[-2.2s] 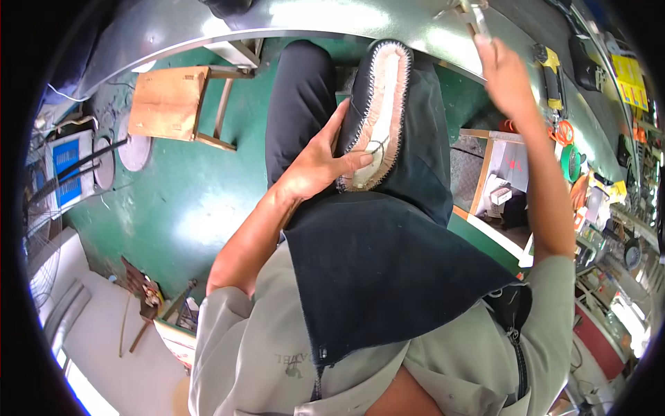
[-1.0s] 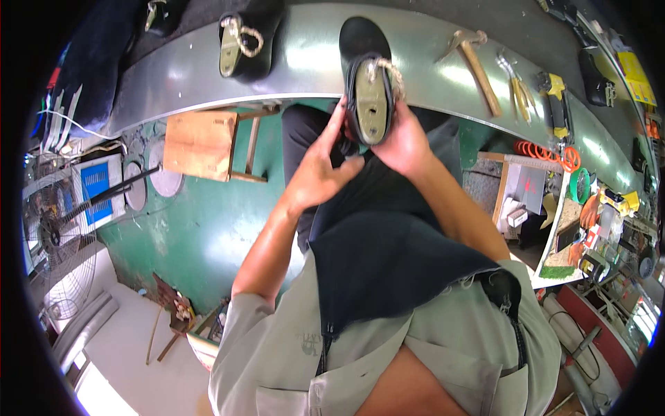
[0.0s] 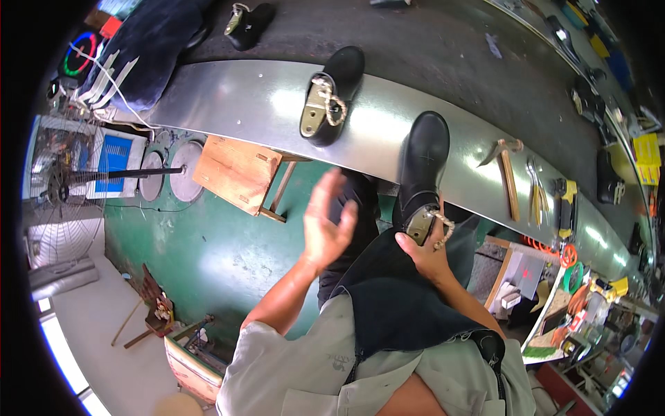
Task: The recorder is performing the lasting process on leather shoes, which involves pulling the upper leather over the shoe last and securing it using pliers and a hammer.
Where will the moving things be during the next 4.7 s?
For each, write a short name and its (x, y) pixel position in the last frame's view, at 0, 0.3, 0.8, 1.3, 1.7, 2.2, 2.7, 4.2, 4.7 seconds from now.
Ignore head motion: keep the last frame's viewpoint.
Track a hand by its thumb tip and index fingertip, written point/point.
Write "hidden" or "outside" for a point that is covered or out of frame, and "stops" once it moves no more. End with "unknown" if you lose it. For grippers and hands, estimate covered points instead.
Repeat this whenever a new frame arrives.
black ankle boot on a last: (423, 177) (414, 124) (506, 41) (536, 23) stops
black ankle boot on a last: (331, 96) (327, 93) (432, 41) (506, 12) stops
left hand: (351, 206)/(334, 170) (330, 134)/(297, 103) (397, 95)/(379, 72) (445, 99)/(442, 68) (382, 95)/(363, 72) (379, 95)/(359, 77) (376, 95)/(357, 79) (369, 95)/(349, 79) (366, 96)/(347, 79)
right hand: (399, 235)/(441, 195) (407, 155)/(419, 145) (424, 98)/(446, 98) (473, 91)/(488, 87) (384, 107)/(381, 104) (380, 108)/(378, 106) (381, 107)/(376, 106) (369, 108)/(377, 109) (366, 106)/(368, 105)

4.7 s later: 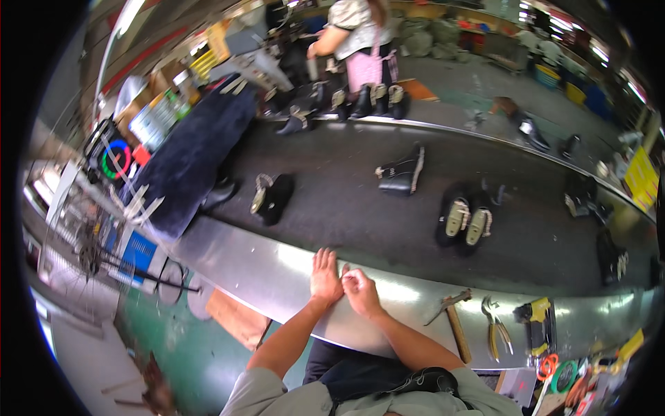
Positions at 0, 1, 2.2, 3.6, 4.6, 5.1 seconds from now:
black ankle boot with strap: (401, 172) (401, 172) (401, 172) (401, 172) (430, 166) (434, 166)
left hand: (346, 267)/(331, 252) (347, 265)/(334, 251) (342, 265)/(332, 250) (338, 265)/(326, 251) (441, 197)/(424, 171) (443, 196)/(422, 168)
right hand: (343, 279)/(346, 278) (345, 278)/(347, 275) (345, 277)/(341, 279) (334, 276)/(337, 274) (332, 287)/(328, 289) (328, 292)/(327, 292)

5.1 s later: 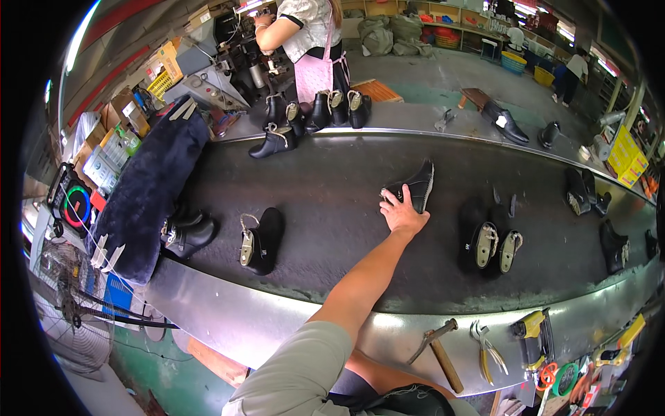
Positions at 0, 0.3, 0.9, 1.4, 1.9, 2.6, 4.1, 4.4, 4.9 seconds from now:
black ankle boot with strap: (412, 188) (406, 194) (324, 321) (326, 373) (319, 384) (324, 380) (326, 381) (320, 381) (322, 396)
left hand: (423, 214)/(397, 185) (412, 221)/(386, 187) (345, 349)/(355, 310) (287, 402)/(286, 379) (334, 408)/(300, 378) (347, 413)/(311, 378) outside/(324, 392) (288, 396)/(301, 383) outside/(319, 397)
right hand: (312, 335)/(311, 334) (315, 329)/(315, 326) (365, 314)/(336, 297) (352, 359)/(324, 355) (350, 387)/(345, 375) (330, 409)/(339, 410) outside/(340, 388) (329, 393)/(324, 379) (328, 404)/(325, 393)

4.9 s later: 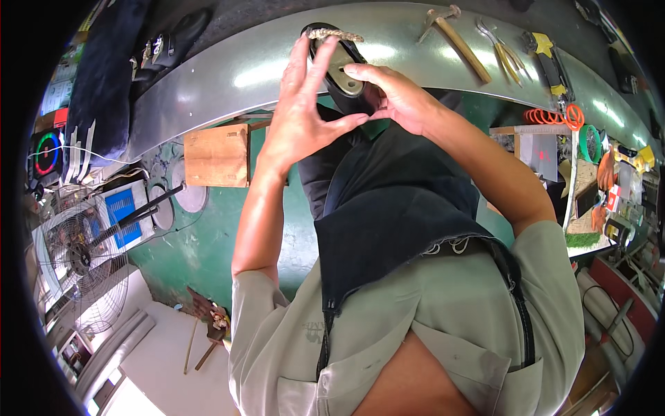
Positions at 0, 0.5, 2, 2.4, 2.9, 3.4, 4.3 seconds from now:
black ankle boot with strap: (341, 71) (328, 26) (243, 47) (262, 57) stops
black ankle boot with strap: outside outside outside outside outside outside (344, 34)
left hand: (362, 117)/(338, 41) (335, 0)/outside (212, 73)/(206, 62) (240, 79)/(206, 70) outside outside (346, 126)/(295, 72)
right hand: (351, 66)/(343, 76) (327, 77)/(352, 19) (422, 66)/(413, 56) (344, 43)/(335, 37) (306, 47)/(309, 49) (296, 58)/(301, 56) (378, 11)/(321, 27)

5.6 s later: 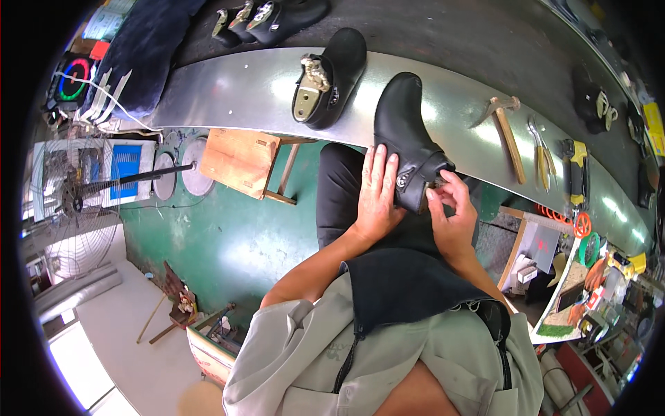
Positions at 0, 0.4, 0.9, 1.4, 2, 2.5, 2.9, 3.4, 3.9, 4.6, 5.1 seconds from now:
black ankle boot with strap: (329, 79) (329, 79) (329, 79) (329, 79) (329, 79) (329, 79) (329, 79) (329, 79) (329, 79) (383, 143) (382, 148)
black ankle boot with strap: (409, 144) (400, 143) (409, 141) (395, 155) (409, 158) (397, 151) (377, 144) (418, 150) (433, 147) (444, 90) (444, 90)
left hand: (400, 199)/(395, 155) (396, 199)/(381, 158) (411, 193)/(386, 151) (402, 208)/(369, 166) (412, 209)/(392, 161) (398, 204)/(375, 165) (373, 184)/(372, 159) (415, 225)/(394, 165) (333, 170)/(290, 130) (390, 202)/(358, 164) (391, 206)/(359, 168)
right hand: (431, 193)/(442, 173) (423, 196)/(432, 174) (418, 196)/(430, 203) (425, 225)/(427, 220) (441, 183)/(436, 171) (475, 153)/(466, 146) (437, 188)/(431, 183) (395, 219)/(434, 161) (436, 188)/(435, 165) (362, 215)/(402, 152) (364, 220)/(405, 157)

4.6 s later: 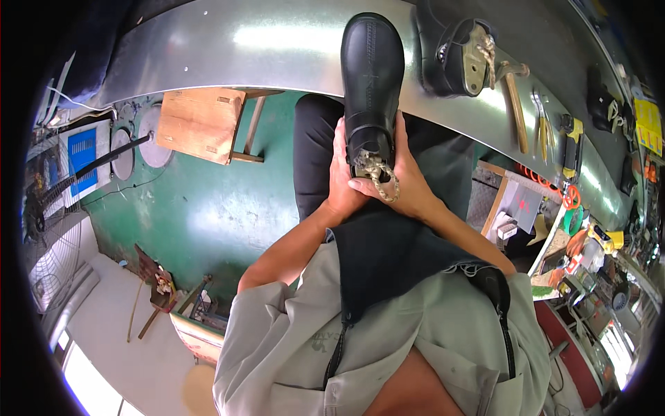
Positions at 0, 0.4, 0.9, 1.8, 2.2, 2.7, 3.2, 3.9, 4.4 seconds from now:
black ankle boot with strap: (372, 99) (371, 105) (372, 97) (560, 106) (563, 42) (573, 39) stops
black ankle boot with strap: (455, 50) (455, 50) (455, 50) (472, 32) outside (557, 16) stops
left hand: (380, 165)/(342, 122) (380, 169)/(343, 127) (383, 177)/(341, 119) (445, 72)/(408, 26) (495, 0)/outside (501, 33)/(491, 3) (472, 17)/(472, 1) outside outside
right hand: (354, 185)/(398, 111) (356, 190)/(400, 116) (363, 171)/(392, 105) (559, 162)/(529, 116) (569, 46)/(540, 40) (516, 53)/(530, 47) (448, 105)/(452, 92) (425, 114)/(433, 96) (425, 118)/(440, 92)

